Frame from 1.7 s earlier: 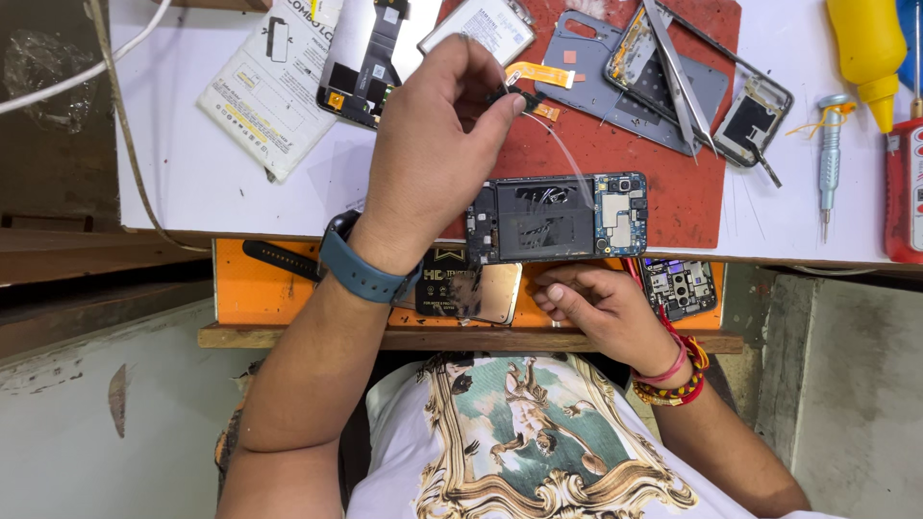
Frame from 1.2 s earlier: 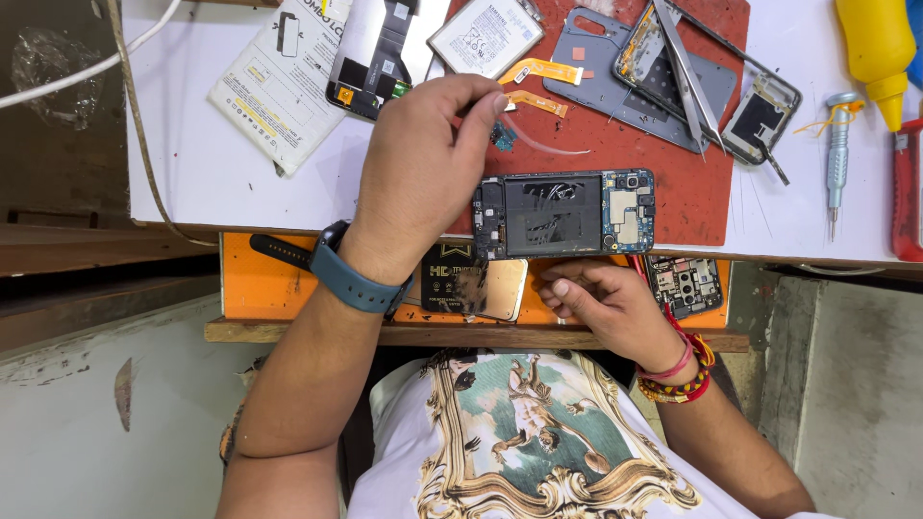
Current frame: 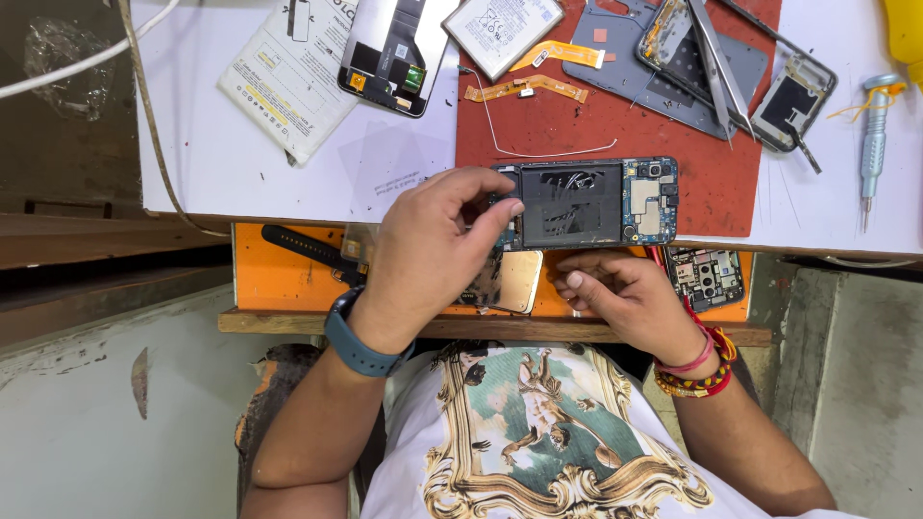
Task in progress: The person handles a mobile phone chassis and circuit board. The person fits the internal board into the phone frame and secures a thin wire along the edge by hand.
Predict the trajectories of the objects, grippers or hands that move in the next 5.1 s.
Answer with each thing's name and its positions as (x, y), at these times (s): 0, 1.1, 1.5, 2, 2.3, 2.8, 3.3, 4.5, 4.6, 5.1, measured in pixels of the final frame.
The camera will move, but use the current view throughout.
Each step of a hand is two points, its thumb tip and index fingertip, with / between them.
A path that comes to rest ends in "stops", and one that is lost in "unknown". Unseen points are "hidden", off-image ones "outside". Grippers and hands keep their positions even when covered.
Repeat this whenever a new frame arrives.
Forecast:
black phone chassis: (583, 203) (583, 203) (583, 203) (583, 203) (583, 203) (589, 207) (645, 243) (585, 354) stops
small blue circuit board: (509, 228) (502, 213) (504, 212) (504, 211) (505, 213) (517, 232) (549, 241) (593, 298) stops
left hand: (513, 205)/(505, 186) (488, 251)/(511, 216) (496, 257)/(506, 228) (502, 261)/(506, 234) (494, 252)/(510, 228) (516, 271)/(522, 252) (544, 261)/(506, 224) (564, 307)/(577, 282) (565, 312)/(579, 285) (559, 306)/(577, 288)
right hand: (577, 279)/(562, 268) (576, 278)/(563, 267) (576, 277)/(561, 267) (575, 277)/(561, 267) (596, 265)/(569, 259) (591, 234)/(549, 252) (623, 273)/(572, 270) (590, 333)/(608, 270) (592, 335)/(609, 276) (595, 327)/(614, 280)

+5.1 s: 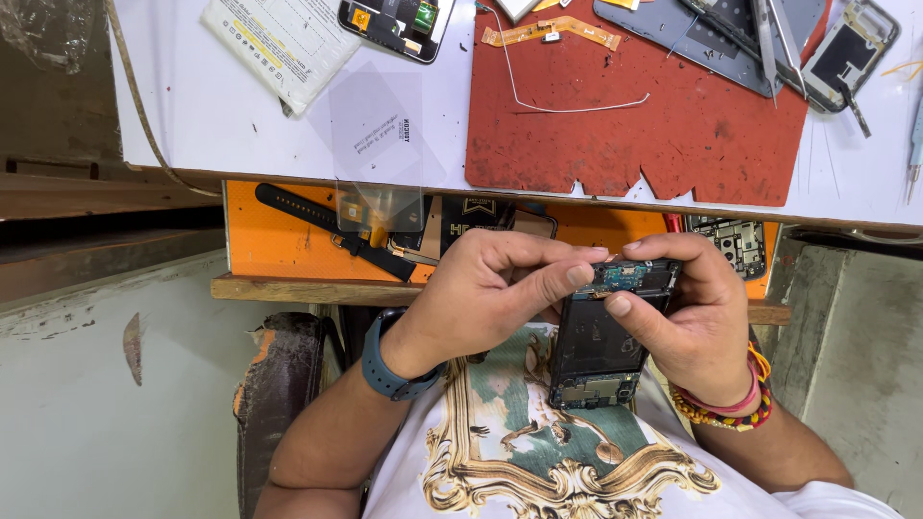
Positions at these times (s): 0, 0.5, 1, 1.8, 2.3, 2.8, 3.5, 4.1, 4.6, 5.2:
black phone chassis: (606, 333) (603, 337) (583, 242) (605, 164) (593, 165) (570, 182) (589, 158) (596, 163) stops
thin white antenna wire: (547, 111) (547, 111) (547, 111) (547, 111) (547, 111) (547, 111) (571, 152) (565, 196) stops
small blue circuit board: (619, 277) (613, 281) (529, 191) (510, 186) (508, 189) (509, 194) (517, 201) stops
left hand: (580, 280)/(599, 260) (584, 291)/(601, 260) (507, 214)/(510, 191) (500, 219)/(496, 194) (505, 226)/(490, 198) (500, 226)/(493, 203) (471, 211)/(468, 190) (501, 172)/(505, 125) (507, 174)/(508, 130) (520, 188)/(510, 137)
right hand: (614, 303)/(637, 254) (613, 309)/(632, 261) (633, 294)/(626, 224) (700, 182)/(727, 120) (682, 137)/(718, 102) (551, 132)/(571, 109) (582, 179)/(594, 173) (577, 219)/(580, 204) (569, 228)/(570, 205) (580, 222)/(580, 205)

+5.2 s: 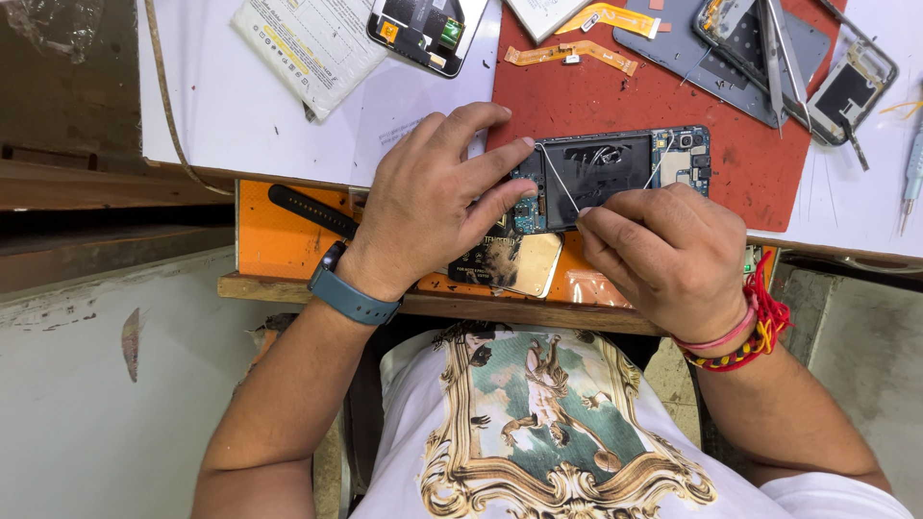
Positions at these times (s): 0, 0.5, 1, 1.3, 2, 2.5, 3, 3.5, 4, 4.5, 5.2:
thin white antenna wire: (575, 208) (571, 218) (553, 220) (548, 223) (548, 225) (548, 225) (553, 227) (550, 204) (576, 225) (584, 225) (587, 224)
small blue circuit board: (528, 208) (528, 208) (528, 208) (528, 208) (528, 208) (528, 208) (528, 208) (531, 193) (535, 196) (541, 200) (551, 209)
left hand: (533, 196)/(526, 146) (535, 193)/(526, 148) (544, 153)/(526, 153) (554, 152)/(529, 150) (552, 141)/(527, 149) (541, 146)/(521, 152) (561, 184)/(527, 147) (561, 222)/(524, 146) (564, 225)/(530, 141) (563, 226)/(532, 131) (570, 230)/(537, 148)
right hand: (589, 231)/(591, 215) (578, 237)/(588, 224) (557, 246)/(567, 231) (548, 246)/(561, 233) (552, 249)/(562, 237) (552, 251)/(562, 235) (563, 256)/(568, 236) (574, 246)/(576, 226) (599, 236)/(602, 216) (654, 219)/(663, 213) (592, 256)/(591, 235)

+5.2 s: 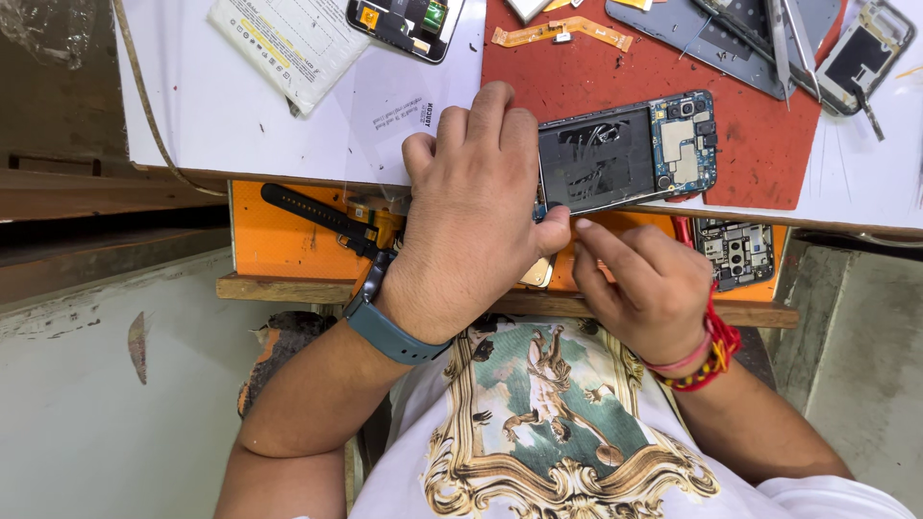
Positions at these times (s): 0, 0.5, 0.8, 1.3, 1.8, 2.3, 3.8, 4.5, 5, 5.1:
black phone chassis: (614, 156) (613, 157) (611, 158) (614, 158) (624, 157) (620, 162) (589, 320) (607, 305) stops
left hand: (561, 220)/(523, 136) (557, 220)/(522, 140) (555, 221)/(522, 140) (560, 219)/(523, 135) (561, 217)/(528, 137) (578, 220)/(529, 165) (605, 303)/(594, 271) (625, 326)/(609, 287) (619, 332)/(607, 298) (618, 334)/(606, 298)
right hand: (586, 246)/(583, 224) (582, 236)/(584, 218) (607, 233)/(608, 216) (661, 218)/(665, 205) (617, 233)/(583, 239) (609, 213)/(570, 230) (646, 291)/(626, 278) (648, 304)/(636, 290) stops

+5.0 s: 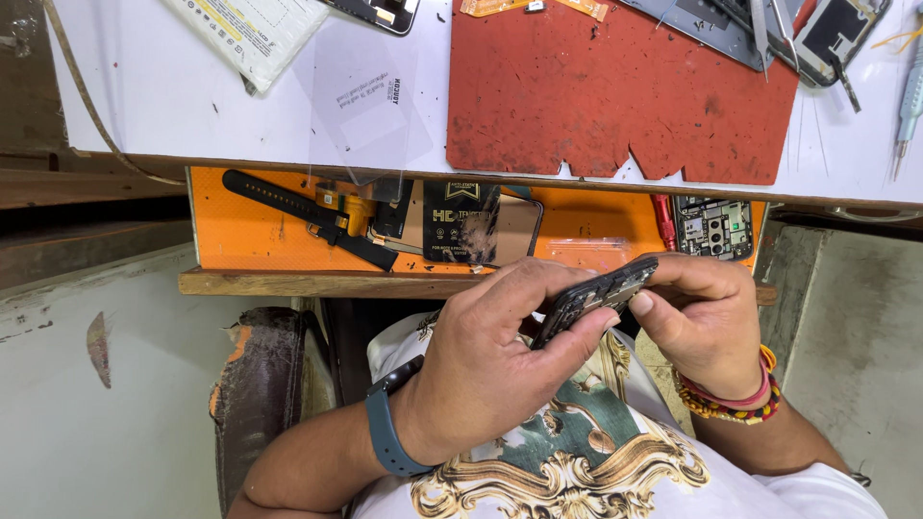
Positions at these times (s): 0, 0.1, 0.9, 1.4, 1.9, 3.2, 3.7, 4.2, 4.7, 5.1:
black phone chassis: (596, 297) (596, 300) (597, 303) (599, 305) (599, 305) (598, 306) (600, 309) (576, 319) stops
left hand: (606, 322)/(592, 287) (604, 324)/(591, 287) (607, 328)/(594, 293) (609, 330)/(596, 292) (611, 332)/(600, 289) (609, 329)/(599, 290) (613, 332)/(604, 294) (590, 297)/(585, 259) (581, 297)/(575, 264) (581, 298)/(574, 265)

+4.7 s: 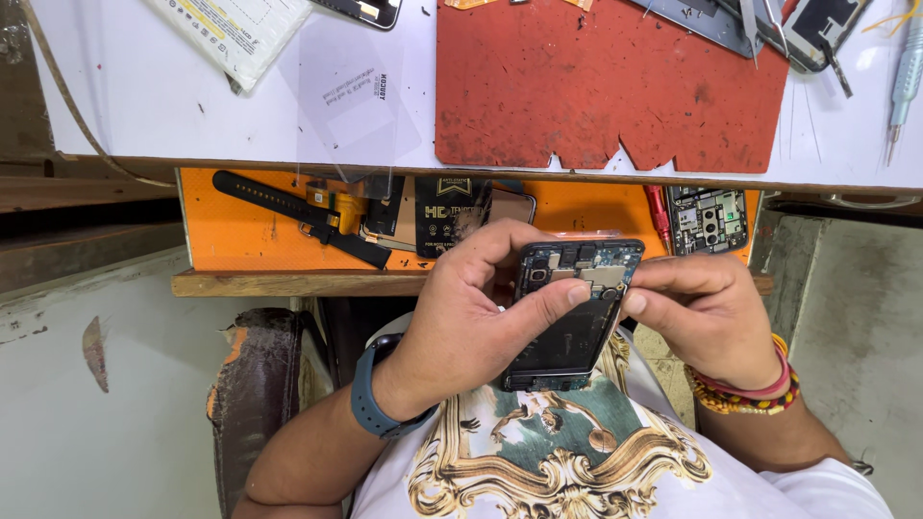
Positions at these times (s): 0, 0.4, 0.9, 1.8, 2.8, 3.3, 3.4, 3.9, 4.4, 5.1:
black phone chassis: (568, 316) (567, 314) (556, 312) (562, 317) (559, 307) stops
thin white antenna wire: (590, 363) (590, 362) (586, 363) (598, 367) (610, 347) (593, 347) (590, 347) (581, 350) (582, 351) (593, 354)
small blue circuit board: (560, 382) (559, 379) (555, 385) (570, 383) (585, 372) (564, 370) (560, 370) (553, 371) (553, 373) (563, 374)
left hand: (577, 293)/(570, 260) (576, 294)/(569, 261) (566, 280)/(551, 249) (574, 288)/(560, 263) (563, 273)/(547, 251) (568, 275)/(553, 252) (563, 273)/(550, 247) (559, 282)/(544, 258) (563, 283)/(546, 263) (567, 275)/(547, 254)
right hand: (633, 301)/(620, 285) (624, 298)/(619, 284) (605, 318)/(594, 300) (608, 324)/(603, 310) (621, 302)/(607, 290) (611, 303)/(596, 293) (606, 296)/(590, 289) (606, 286)/(591, 283) (614, 282)/(604, 272) (616, 309)/(596, 295)

